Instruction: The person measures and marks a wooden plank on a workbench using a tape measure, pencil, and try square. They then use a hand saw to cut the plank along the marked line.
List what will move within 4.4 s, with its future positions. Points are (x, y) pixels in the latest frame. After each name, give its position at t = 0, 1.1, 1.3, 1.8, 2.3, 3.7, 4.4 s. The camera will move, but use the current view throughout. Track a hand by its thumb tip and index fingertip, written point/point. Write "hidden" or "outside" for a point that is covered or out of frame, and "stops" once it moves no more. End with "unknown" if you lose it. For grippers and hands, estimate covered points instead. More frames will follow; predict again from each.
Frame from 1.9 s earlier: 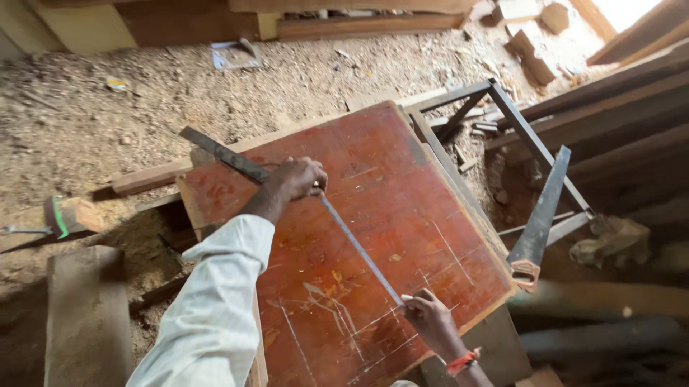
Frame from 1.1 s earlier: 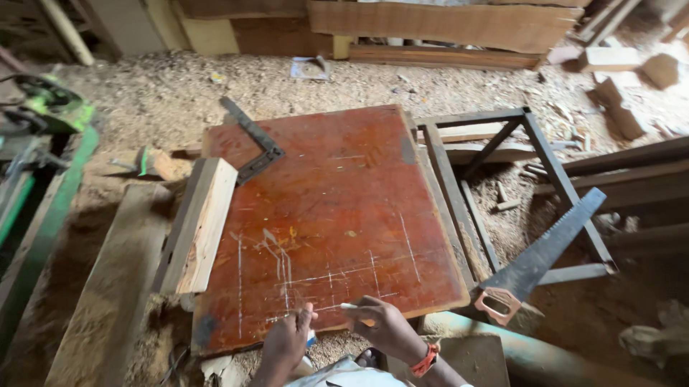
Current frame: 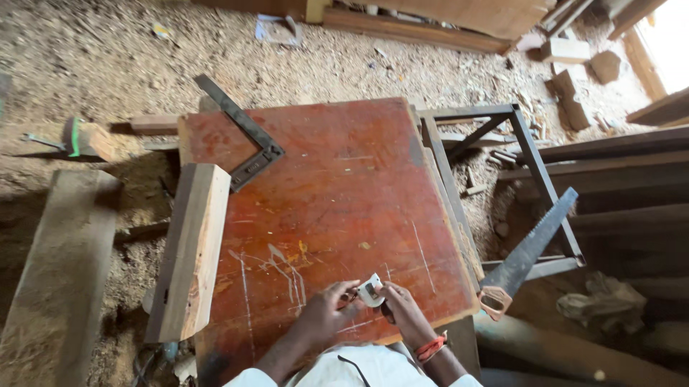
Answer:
white and blue tape measure: (371, 291) (531, 285) (537, 295) outside outside (486, 267) (326, 345)
short pale wooden block: (191, 250) (237, 238) (356, 221) (526, 199) (472, 208) (474, 199) (474, 199)
left hand: (360, 307)/(354, 284) (253, 255)/(230, 256) (373, 222)/(349, 213) (531, 197)/(546, 198) (475, 203)/(497, 212) (470, 304)/(474, 290) (332, 351)/(315, 299)
right hand: (383, 289)/(376, 301) (544, 275)/(522, 279) (551, 291)/(529, 288) outside outside (491, 278)/(486, 266) (335, 330)/(330, 334)

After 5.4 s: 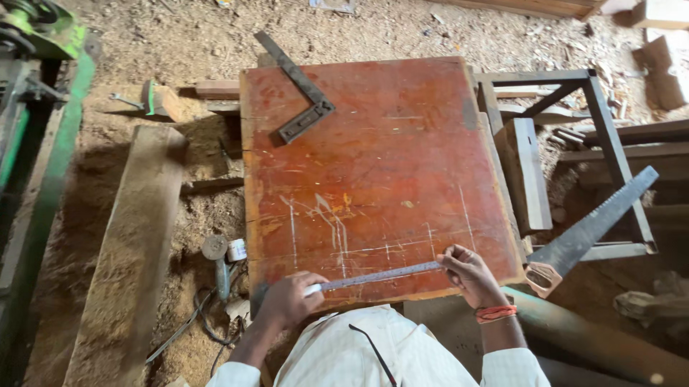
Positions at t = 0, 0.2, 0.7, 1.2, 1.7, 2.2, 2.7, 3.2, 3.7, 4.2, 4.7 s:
white and blue tape measure: (311, 290) (296, 288) (368, 256) (358, 223) (348, 192) stops
hand saw with orange handle: (585, 234) (585, 234) (585, 234) (585, 234) (599, 241) (587, 271) (457, 254) (467, 236) (467, 229) stops
left hand: (318, 297)/(323, 287) (310, 289)/(312, 283) (373, 255)/(374, 250) (362, 188)/(360, 169) (439, 267)/(436, 246) (449, 298)/(450, 274) (457, 235)/(446, 199) (460, 222)/(452, 186) stops
right hand: (442, 257)/(448, 260) (457, 257)/(462, 261) (450, 257)/(446, 268) (581, 301)/(569, 308) (548, 288)/(544, 294) (554, 363)/(543, 351) (484, 348)/(473, 346) (493, 332)/(482, 334) (494, 329)/(482, 329) (492, 327)/(478, 324) (490, 329)/(475, 322)

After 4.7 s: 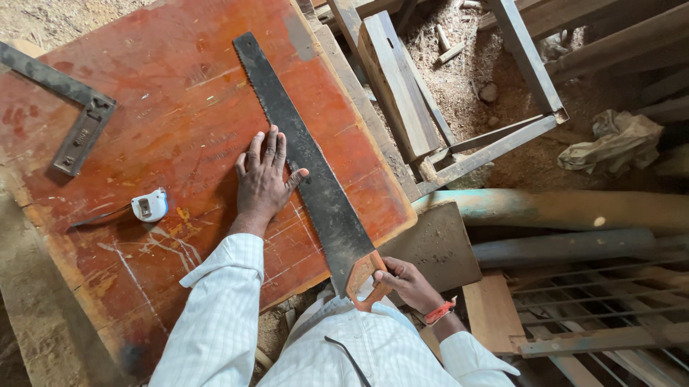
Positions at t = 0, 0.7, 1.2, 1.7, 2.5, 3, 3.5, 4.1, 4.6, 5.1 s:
hand saw with orange handle: (317, 181) (316, 183) (317, 182) (319, 181) (309, 172) (309, 172) (301, 167) (292, 158) (302, 161) (317, 177)
small white chalk stick: hidden hidden hidden (462, 244) (340, 159) (359, 146) (275, 41) (259, 32) (277, 50) (316, 122)
right hand: (377, 272)/(367, 268) (378, 272)/(369, 266) (379, 272)/(369, 267) (457, 231)/(451, 227) (351, 155)/(343, 153) (353, 150)/(350, 133) (277, 48)/(275, 37) (268, 31)/(262, 24) (285, 48)/(280, 46) (326, 122)/(317, 120)

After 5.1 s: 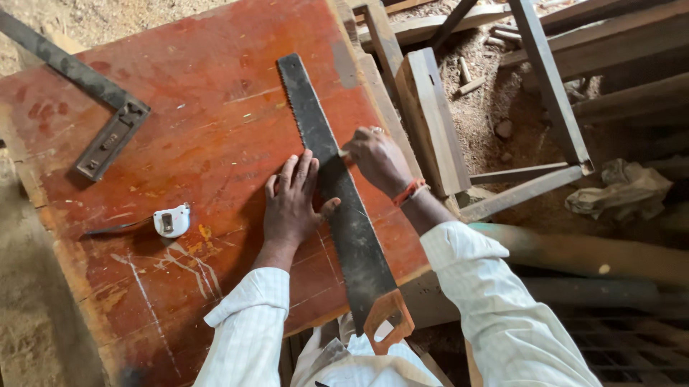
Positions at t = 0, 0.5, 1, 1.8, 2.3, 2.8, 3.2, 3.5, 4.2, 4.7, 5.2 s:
white and blue tape measure: (171, 221) (171, 221) (171, 221) (164, 208) (266, 180) (341, 146) stops
hand saw with orange handle: (346, 215) (345, 219) (333, 234) (400, 223) (470, 208) (285, 242) (212, 321) (205, 337) (194, 295) (218, 350) (225, 306)
metal try square: (116, 99) (116, 99) (116, 99) (116, 99) (116, 99) (116, 99) (116, 99) (116, 99) (116, 99) (89, 96) (170, 94)
small white chalk stick: (343, 154) (422, 238) hidden hidden (571, 298) hidden hidden hidden (165, 228) (63, 136) (112, 209)
left hand: (339, 200)/(312, 159) (334, 200)/(310, 160) (318, 216)/(291, 184) (175, 254)/(146, 221) (273, 205)/(251, 175) (311, 356)/(322, 301) outside/(310, 367) outside outside outside outside
right hand: (354, 155)/(345, 152) (428, 247)/(423, 244) (390, 317)/(386, 304) (486, 299)/(490, 274) (539, 311)/(550, 299) (372, 307)/(366, 294) outside/(282, 371) outside (175, 254)/(158, 236) (115, 171)/(64, 145) (190, 142)/(178, 131)

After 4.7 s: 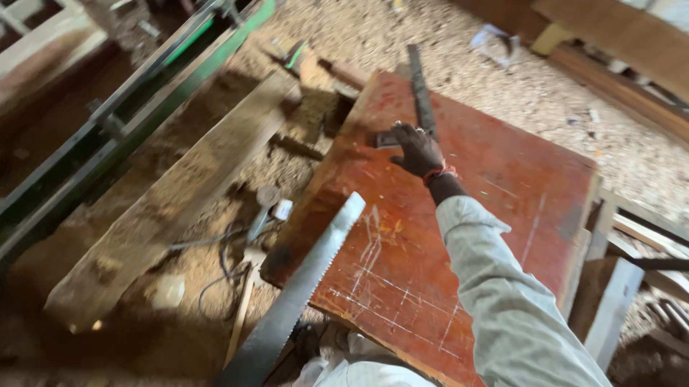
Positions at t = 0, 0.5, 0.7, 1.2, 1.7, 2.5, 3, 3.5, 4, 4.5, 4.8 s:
hand saw with orange handle: (291, 303) (320, 282) (336, 261) (332, 246) (326, 244) (326, 242) (324, 237) stops
metal try square: (425, 120) (478, 160) (500, 181) (507, 181) stops
small white chalk stick: (398, 125) (378, 176) (369, 198) (347, 255) (341, 245) stops
left hand: (244, 351)/(241, 344) (261, 381)/(258, 373) (288, 353)/(282, 346) (273, 344)/(284, 331) (296, 315)/(301, 318) (299, 310)/(304, 315) stops
right hand: (391, 159)/(393, 128) (437, 184)/(436, 172) (460, 209)/(470, 189) (319, 285)/(344, 251) (318, 277)/(339, 241) stops

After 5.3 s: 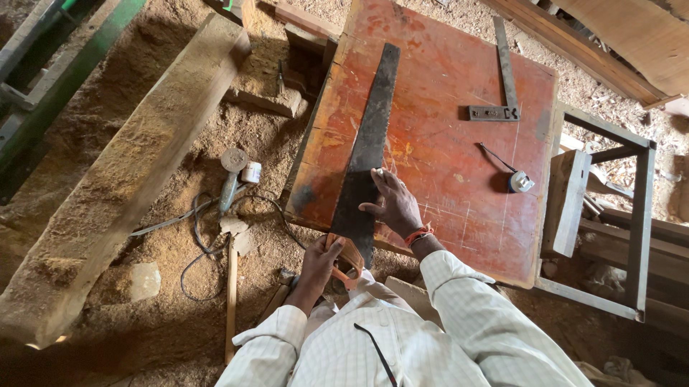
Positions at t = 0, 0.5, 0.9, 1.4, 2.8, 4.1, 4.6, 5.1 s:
small white chalk stick: (379, 171) (374, 170) (379, 169) (370, 172) (330, 156) hidden hidden hidden
left hand: (342, 240)/(345, 244) (343, 239)/(346, 244) (357, 203)/(348, 197) (372, 173)/(366, 174) (328, 157)/(329, 160) (331, 234)/(327, 246) stops

